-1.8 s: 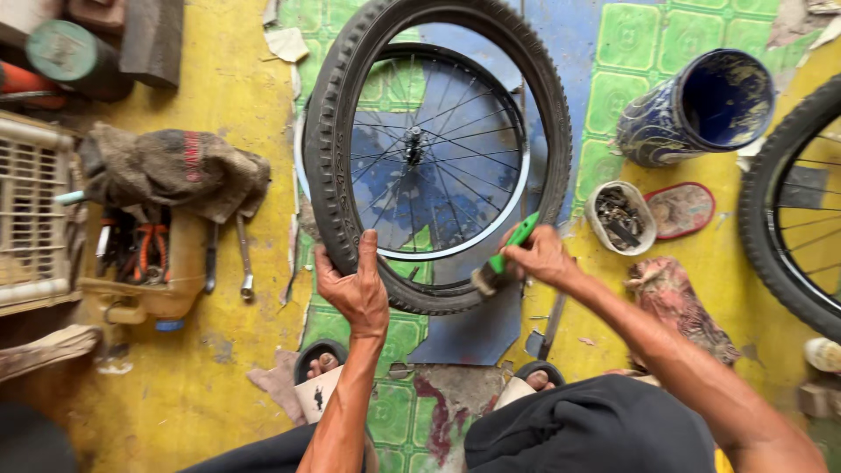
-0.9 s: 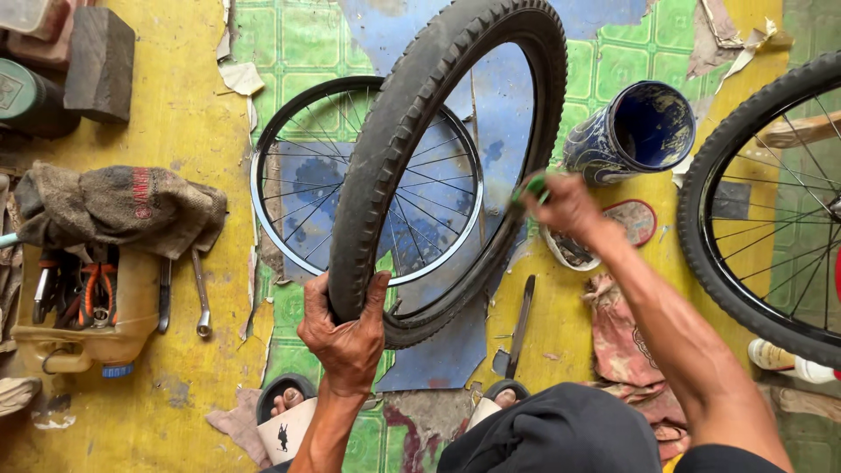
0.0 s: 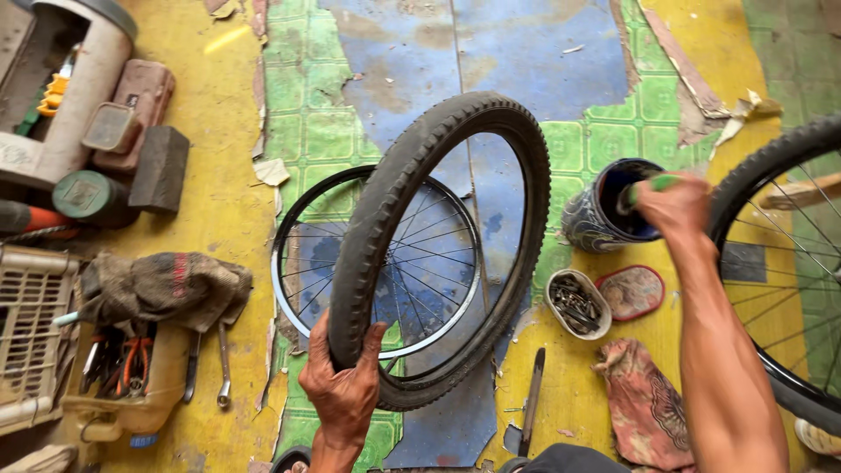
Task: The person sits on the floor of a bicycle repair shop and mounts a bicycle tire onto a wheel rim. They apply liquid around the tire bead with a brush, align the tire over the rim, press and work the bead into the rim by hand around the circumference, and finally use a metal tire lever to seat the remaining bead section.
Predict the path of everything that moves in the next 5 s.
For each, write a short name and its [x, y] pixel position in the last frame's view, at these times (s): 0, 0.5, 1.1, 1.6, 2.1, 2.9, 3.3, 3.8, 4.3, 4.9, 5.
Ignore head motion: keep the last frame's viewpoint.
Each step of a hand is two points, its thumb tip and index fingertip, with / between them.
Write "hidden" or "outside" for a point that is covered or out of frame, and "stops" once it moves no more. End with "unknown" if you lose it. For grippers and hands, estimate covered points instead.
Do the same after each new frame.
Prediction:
black knobby bicycle tire: [440, 250] [444, 267] [415, 250] [418, 235] [420, 232] [441, 251] [434, 256] [438, 256] [414, 254] [404, 255] [402, 255]
green-handled paintbrush: [653, 188] [486, 190] [415, 375] [410, 330] [431, 341] [535, 211] [535, 216] [551, 177] [409, 234] [379, 302] [382, 315]
left hand: [381, 332]/[343, 308] [386, 345]/[357, 324] [338, 330]/[324, 316] [342, 320]/[331, 310] [348, 332]/[331, 312] [379, 345]/[351, 322] [375, 342]/[347, 318] [384, 338]/[355, 317] [353, 333]/[340, 326] [326, 331]/[323, 329] [322, 328]/[320, 327]
right hand: [641, 180]/[644, 187] [507, 204]/[495, 190] [418, 389]/[403, 373] [413, 324]/[406, 328] [426, 331]/[425, 337] [528, 215]/[530, 207] [541, 238]/[529, 227] [566, 182]/[560, 181] [429, 232]/[421, 237] [386, 292]/[381, 298] [390, 304]/[384, 310]

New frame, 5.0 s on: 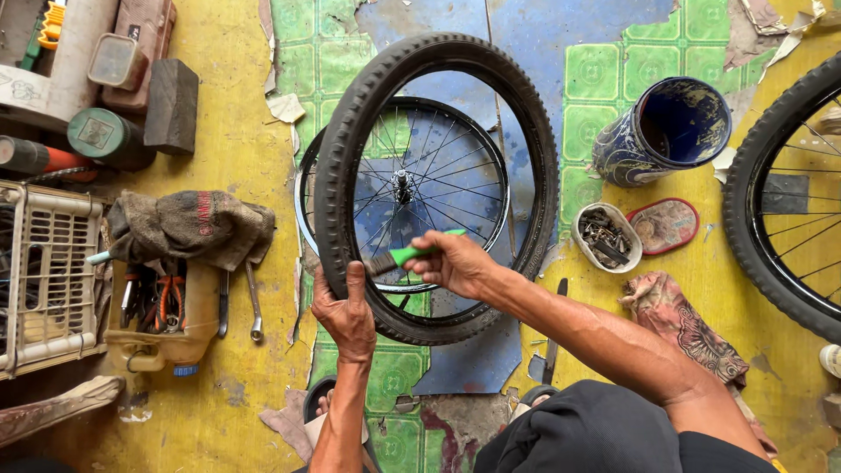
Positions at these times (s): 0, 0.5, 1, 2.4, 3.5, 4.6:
black knobby bicycle tire: [435, 188] [421, 200] [431, 192] [418, 210] [428, 219] [433, 202]
spoked bicycle wheel rim: [402, 192] [402, 192] [402, 192] [400, 208] [423, 203] [425, 197]
green-handled paintbrush: [410, 254] [608, 156] [674, 116] stops
left hand: [355, 262]/[351, 261] [342, 253]/[340, 255] [362, 248]/[346, 247] [355, 273]/[344, 271] [347, 281]/[341, 284] [374, 306]/[359, 297]
right hand: [420, 241]/[414, 247] [606, 152]/[604, 152] [567, 216]/[602, 195] [393, 230]/[409, 192] [424, 228]/[437, 220] [440, 221]/[441, 213]

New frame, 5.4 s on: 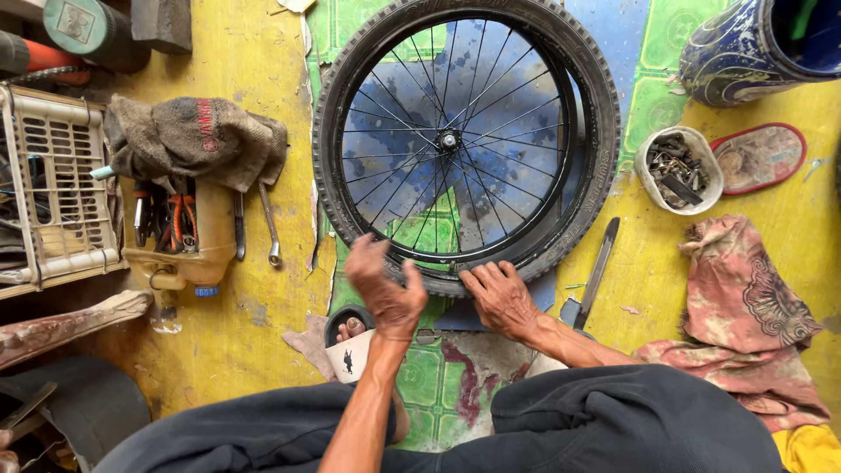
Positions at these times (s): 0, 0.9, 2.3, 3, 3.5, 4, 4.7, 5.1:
black knobby bicycle tire: [467, 139] [462, 141] [456, 132] stops
left hand: [409, 263]/[384, 244] [457, 266]/[457, 255] [462, 260]/[456, 247] [464, 263]/[459, 251] stops
right hand: [478, 295]/[461, 270] [494, 290]/[470, 272] [487, 272]/[469, 257] [480, 283]/[471, 261] [485, 277]/[477, 264] stops

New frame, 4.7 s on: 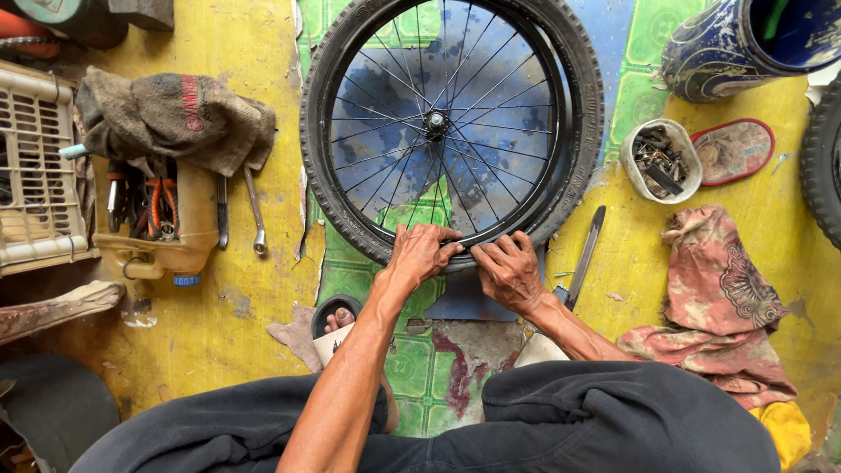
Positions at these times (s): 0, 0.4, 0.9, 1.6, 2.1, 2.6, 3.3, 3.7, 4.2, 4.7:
black knobby bicycle tire: [451, 118] [448, 117] [449, 121] [445, 109] [448, 109] [446, 113] [437, 114] [434, 118] stops
spoked bicycle wheel rim: [436, 122] [434, 121] [437, 124] [433, 120] [433, 122] [434, 125] [430, 126] [428, 123] [422, 125] [420, 127]
left hand: [460, 248]/[456, 238] [462, 247]/[459, 236] [462, 247]/[457, 236] [459, 241]/[450, 221] [458, 236]/[456, 224] [461, 245]/[460, 234] [463, 233]/[462, 232] [473, 225]/[467, 225] stops
right hand: [482, 261]/[473, 247] [483, 261]/[474, 250] [482, 259]/[474, 248] [479, 250]/[469, 236] [477, 243]/[467, 226] [483, 261]/[479, 227] [488, 258]/[477, 229] [518, 238]/[530, 231] [496, 229]/[498, 219] [481, 250]/[513, 215]

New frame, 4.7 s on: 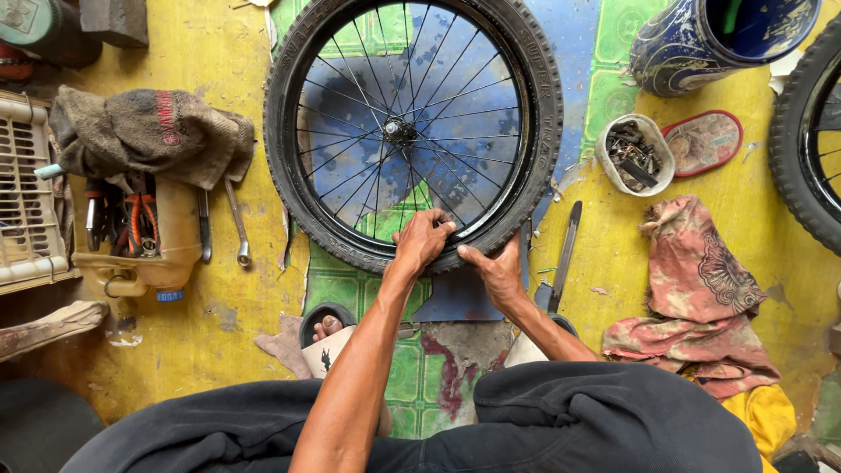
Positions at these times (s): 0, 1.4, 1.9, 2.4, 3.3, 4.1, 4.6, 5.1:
spoked bicycle wheel rim: [397, 131] [396, 132] [398, 132] [402, 125] [410, 120] [405, 118] [405, 120] [404, 112]
left hand: [453, 225]/[448, 226] [452, 223]/[451, 226] [451, 223]/[449, 229] [434, 225]/[418, 205] [344, 229]/[356, 228] [339, 227]/[354, 227] [317, 199]/[313, 198] [309, 185]/[316, 194]
right hand: [461, 250]/[492, 214] [503, 204]/[514, 186] [517, 168]/[518, 171] [522, 164]/[522, 173] [531, 169]/[522, 177] [538, 108]/[530, 123] [537, 120]/[524, 138] [530, 74]/[528, 80]

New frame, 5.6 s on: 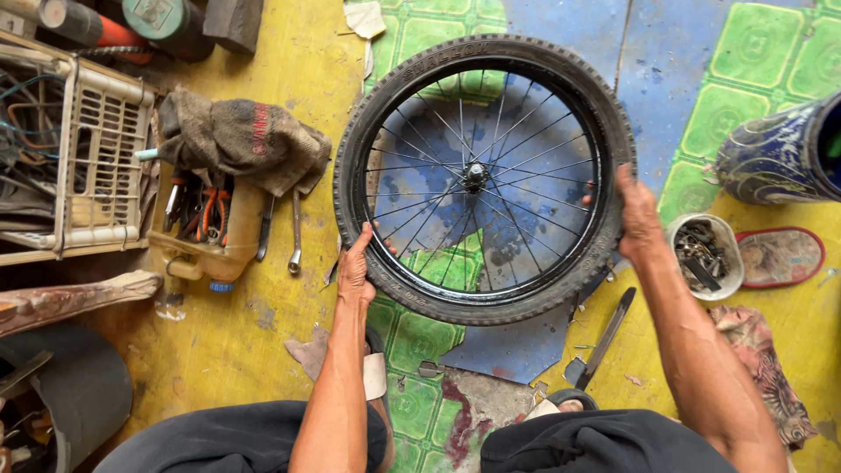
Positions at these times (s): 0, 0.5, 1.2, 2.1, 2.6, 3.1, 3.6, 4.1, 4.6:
spoked bicycle wheel rim: [474, 175] [476, 174] [476, 168] [477, 164] [478, 165] [480, 165] [483, 179] [485, 193] [486, 199]
left hand: [367, 226]/[378, 229] [368, 222]/[377, 230] [364, 193]/[368, 204] [380, 165]/[326, 156] [378, 166]/[363, 165] [381, 155]/[367, 153] [387, 149]/[363, 137] [386, 149]/[376, 153] [386, 148]/[368, 127]
right hand: [623, 163]/[602, 174] [605, 164]/[602, 172] [599, 126]/[610, 114] [594, 95]/[602, 104] [583, 92]/[592, 95] [588, 94]/[598, 113] [589, 106]/[597, 115] [594, 111]/[597, 131] [593, 120]/[600, 121]

